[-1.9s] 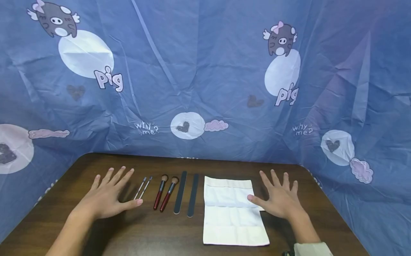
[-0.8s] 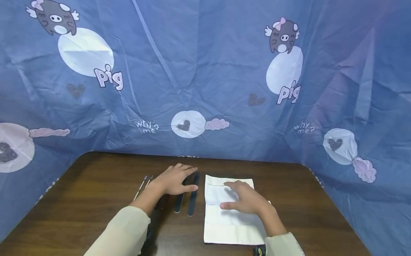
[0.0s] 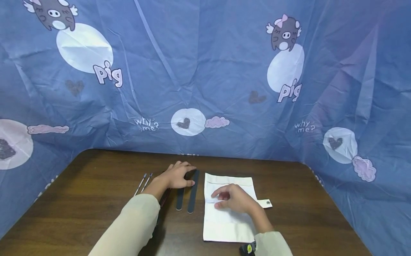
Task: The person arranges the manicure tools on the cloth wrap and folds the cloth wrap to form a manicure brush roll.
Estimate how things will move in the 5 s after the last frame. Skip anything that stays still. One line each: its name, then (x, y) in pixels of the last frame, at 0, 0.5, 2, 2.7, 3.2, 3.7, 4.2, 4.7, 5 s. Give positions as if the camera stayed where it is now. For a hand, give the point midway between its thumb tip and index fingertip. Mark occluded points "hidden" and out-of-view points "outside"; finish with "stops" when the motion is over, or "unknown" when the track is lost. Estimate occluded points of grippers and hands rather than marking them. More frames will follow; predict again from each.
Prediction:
black nail file: (193, 191) (194, 192) (206, 168) (210, 179) (211, 190) (211, 199) (210, 204) stops
left hand: (194, 173) (194, 173) (204, 145) (208, 157) (209, 166) (209, 176) (207, 183) stops
right hand: (211, 198) (211, 198) (214, 198) (215, 198) (213, 198) (213, 198) (215, 198) (222, 199) (221, 199)

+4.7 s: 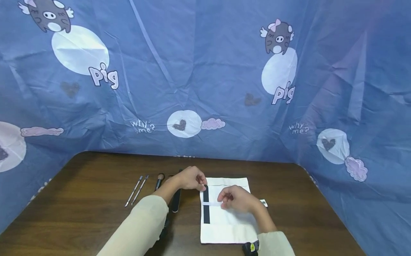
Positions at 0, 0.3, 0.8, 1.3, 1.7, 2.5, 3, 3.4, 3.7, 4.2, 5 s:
black nail file: (177, 193) (177, 193) (177, 193) (177, 193) (178, 190) (184, 183) (200, 171) (211, 174) (214, 178) (214, 181) (216, 194)
left hand: (204, 185) (203, 185) (193, 176) (183, 171) (182, 173) (189, 161) (197, 148) (207, 151) (210, 155) (210, 159) (211, 171)

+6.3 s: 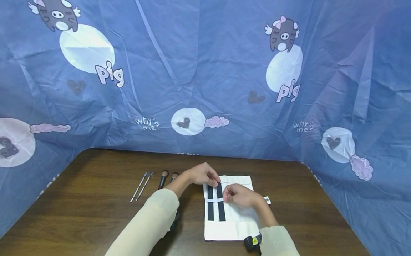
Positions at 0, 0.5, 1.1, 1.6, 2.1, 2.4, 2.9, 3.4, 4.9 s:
red-handled brush: (174, 177) (174, 177) (174, 177) (174, 177) (168, 191) (170, 192) (175, 193) (196, 186) (227, 186)
left hand: (215, 181) (213, 177) (183, 168) (175, 172) (178, 178) (183, 182) (189, 185) (207, 176) (224, 170)
right hand: (224, 196) (225, 197) (231, 199) stops

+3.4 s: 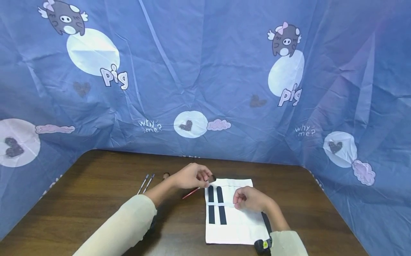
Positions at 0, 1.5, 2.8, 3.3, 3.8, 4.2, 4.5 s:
red-handled brush: (198, 188) (229, 188) (232, 206) stops
left hand: (208, 178) (226, 173) (227, 190) (227, 191) (226, 190) (222, 185) (212, 176)

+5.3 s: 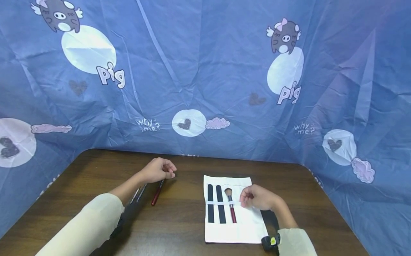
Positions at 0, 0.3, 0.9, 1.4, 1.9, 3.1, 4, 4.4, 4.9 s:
red-handled brush: (159, 189) (159, 189) (163, 191) (170, 189) (196, 184) (236, 183) (237, 190) (238, 195) (240, 205)
left hand: (175, 171) (169, 175) (170, 181) (179, 181) (201, 175) (232, 167) (232, 173) (233, 179) (235, 188)

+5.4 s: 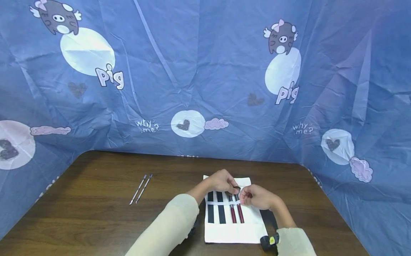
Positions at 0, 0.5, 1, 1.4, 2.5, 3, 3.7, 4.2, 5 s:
metal cuticle pusher: (144, 188) (144, 188) (144, 188) (144, 188) (144, 188) (144, 188) (144, 189) (147, 192) (167, 190)
left hand: (234, 189) (234, 190) (234, 190) (234, 190) (190, 168) (167, 171) (153, 178) (159, 184) (175, 182)

